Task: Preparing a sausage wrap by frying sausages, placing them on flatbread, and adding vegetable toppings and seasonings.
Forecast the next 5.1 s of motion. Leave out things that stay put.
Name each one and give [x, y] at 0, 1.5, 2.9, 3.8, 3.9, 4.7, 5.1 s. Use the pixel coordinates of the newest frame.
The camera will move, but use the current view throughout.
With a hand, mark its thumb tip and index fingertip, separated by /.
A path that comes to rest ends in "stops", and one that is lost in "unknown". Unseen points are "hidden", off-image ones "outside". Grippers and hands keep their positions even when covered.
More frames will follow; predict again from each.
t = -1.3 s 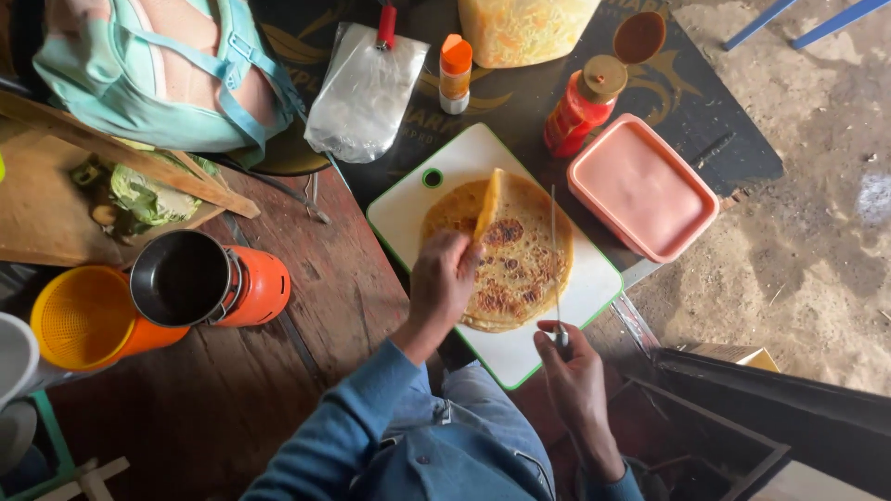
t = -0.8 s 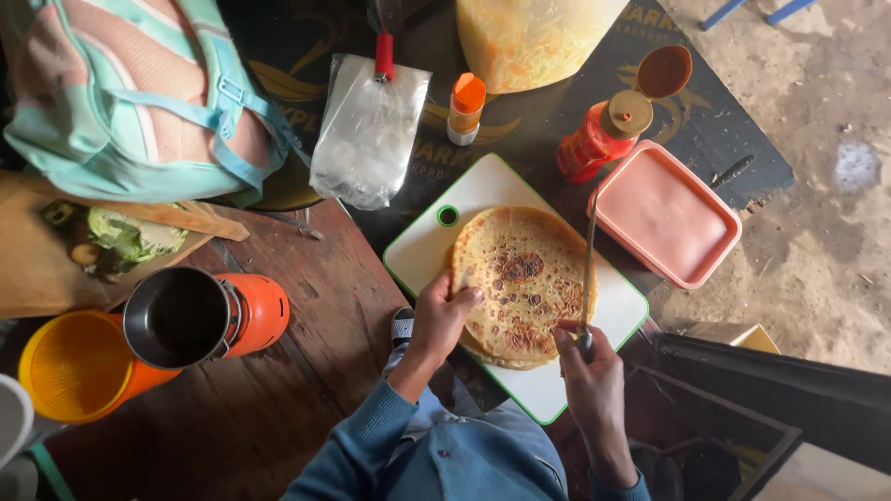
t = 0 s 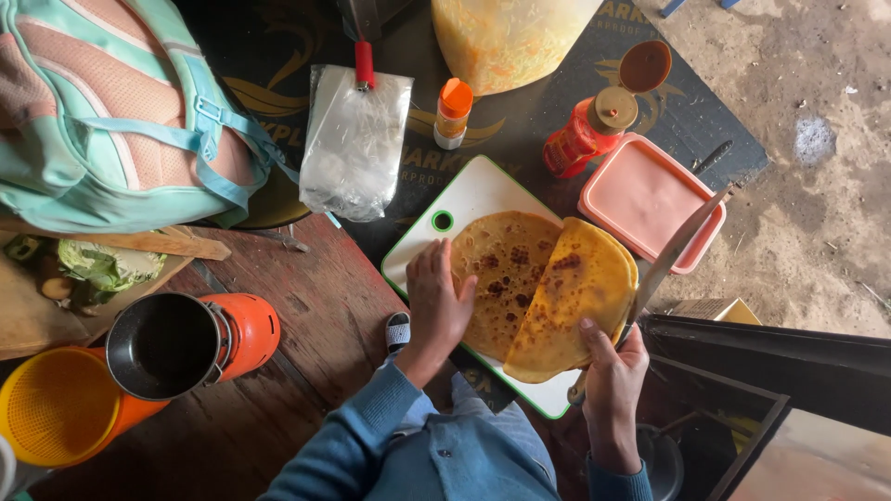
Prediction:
kitchen knife: [665, 264] [592, 297] [633, 289] [668, 317] [670, 312] [657, 319] [644, 327]
brown-spotted flatbread: [571, 299] [498, 257] [542, 301] [560, 319] stops
pale flatbread: [494, 278] hidden [491, 229] [470, 215] [469, 210] [477, 231] [472, 233]
left hand: [473, 275]/[445, 239] [450, 224]/[447, 205] [476, 264]/[479, 253] [460, 269]/[464, 223] [440, 229]/[439, 204] [465, 251]/[462, 229] [485, 291]/[483, 277]
right hand: [587, 319]/[596, 310] [563, 336]/[561, 334] [592, 343]/[601, 337] [610, 367]/[618, 362] [609, 367]/[619, 363] [604, 371]/[613, 366] [596, 378]/[603, 373]

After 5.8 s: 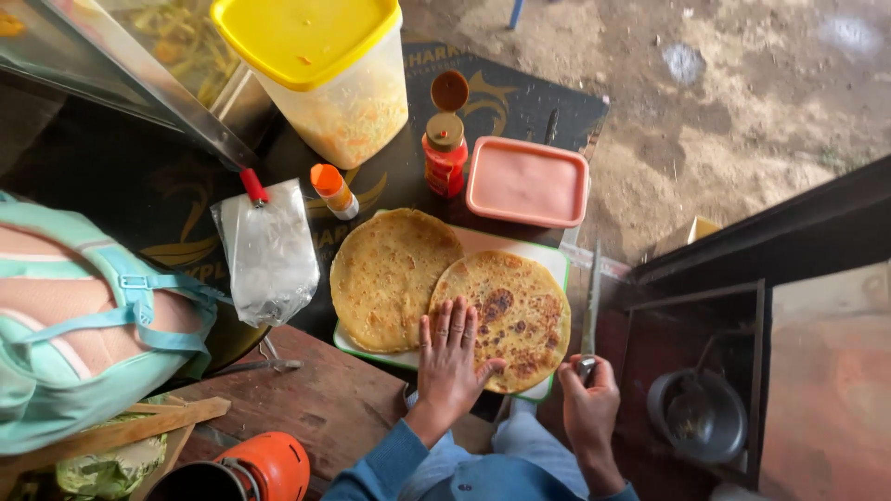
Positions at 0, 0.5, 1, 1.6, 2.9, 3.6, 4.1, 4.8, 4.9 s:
kitchen knife: [592, 313] [607, 303] [597, 332] [578, 360] [645, 411] outside outside outside outside
left hand: [506, 362]/[471, 306] [434, 354]/[394, 339] [367, 319]/[326, 318] [359, 292]/[333, 277] [585, 384]/[571, 347] [801, 495]/[796, 483] [843, 461]/[842, 450] [824, 392]/[817, 385] [836, 397]/[827, 388]
right hand: [567, 366]/[571, 362] [599, 361]/[601, 358] [580, 394]/[582, 389] [551, 415]/[555, 413] [612, 459]/[615, 458] outside outside outside outside

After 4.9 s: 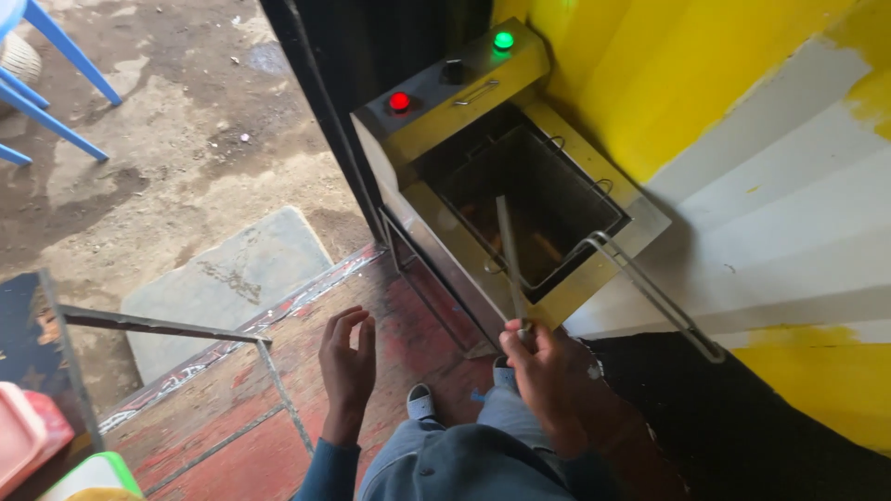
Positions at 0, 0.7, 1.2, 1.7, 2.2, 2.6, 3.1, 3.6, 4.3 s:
kitchen knife: [512, 271] [612, 218] [613, 213] [613, 214] [401, 215] [263, 220] [223, 230] [407, 246] [621, 228]
left hand: [370, 321]/[368, 315] [401, 315]/[400, 313] [410, 302]/[408, 298] [413, 299]/[409, 295] [346, 288]/[344, 279] [153, 251]/[158, 241] [126, 243]/[135, 234] [327, 236]/[321, 219] [453, 300]/[438, 287]
right hand: [506, 335]/[508, 328] [610, 260]/[614, 272] [603, 259]/[610, 271] [603, 260]/[612, 270] [409, 261]/[422, 261] [272, 271]/[293, 273] [233, 280]/[270, 298] [398, 304]/[411, 319] [607, 280]/[601, 292]

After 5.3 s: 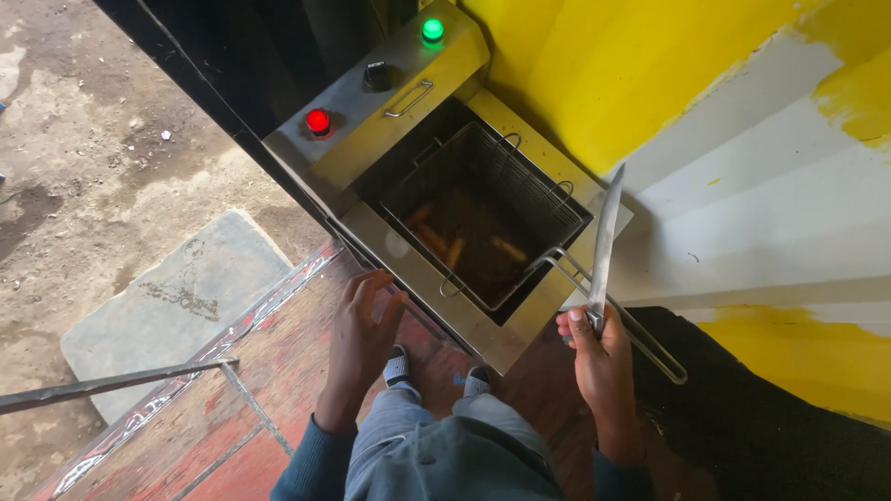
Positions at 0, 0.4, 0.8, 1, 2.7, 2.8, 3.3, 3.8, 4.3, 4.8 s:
kitchen knife: [603, 253] [603, 257] [592, 259] [593, 263] [727, 104] [701, 284] [546, 220] [552, 223] [589, 225] [573, 190]
left hand: [403, 296]/[394, 278] [405, 305]/[392, 286] [404, 317]/[392, 298] [408, 317]/[395, 296] unknown
right hand: [577, 312]/[569, 316] [579, 315]/[567, 318] [569, 316]/[565, 325] [571, 322]/[563, 325] [605, 267]/[607, 303] [618, 367]/[620, 410] [533, 324]/[523, 336] [525, 305]/[523, 310] [572, 283]/[571, 293] [578, 239]/[578, 246]

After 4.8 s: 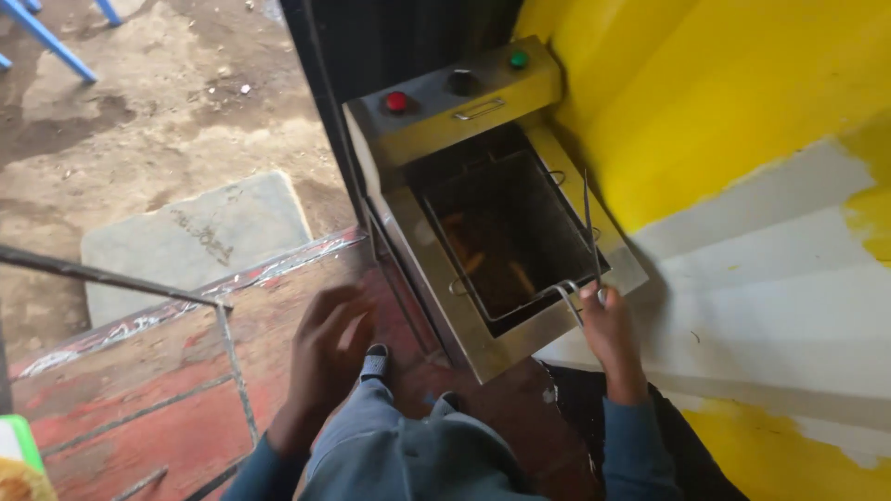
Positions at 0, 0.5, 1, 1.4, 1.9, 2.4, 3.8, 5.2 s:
kitchen knife: [593, 244] [576, 260] [614, 324] [606, 322] [582, 314] [544, 306] [529, 264] [521, 307]
wire fryer basket: [504, 234] [508, 242] [526, 244] [517, 223] [524, 227] stops
fried sausage: [521, 276] [521, 276] [525, 260] [509, 247] [524, 262] [524, 262] [513, 251] [495, 256]
left hand: [375, 314]/[373, 303] [394, 313]/[395, 303] [368, 328]/[369, 320] [452, 336]/[457, 329] [485, 377]/[488, 370] [426, 364]/[428, 356] [423, 346]/[426, 339] [420, 356]/[423, 347]
right hand: [585, 287]/[583, 296] [577, 308]/[578, 328] [598, 366]/[590, 371] [585, 347]/[583, 345] [600, 363]/[610, 338] [572, 352]/[565, 337] [544, 284]/[543, 303] [541, 341]/[538, 325]

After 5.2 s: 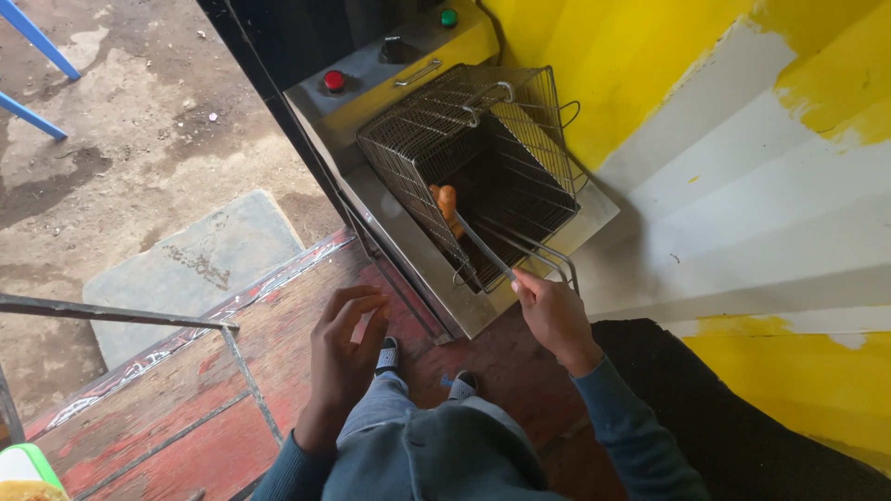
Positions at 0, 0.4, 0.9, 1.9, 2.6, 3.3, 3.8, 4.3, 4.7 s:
kitchen knife: [490, 255] [489, 258] [490, 263] [522, 258] outside outside outside outside outside
fried sausage: [447, 203] [447, 206] [451, 212] [469, 196] outside outside outside outside outside
left hand: [386, 308]/[388, 299] [387, 308]/[389, 300] [390, 306]/[391, 299] [364, 370]/[366, 361] outside outside outside outside outside
right hand: [514, 283]/[511, 270] [514, 288]/[510, 275] [514, 295]/[513, 282] [552, 321]/[547, 309] outside outside outside outside outside

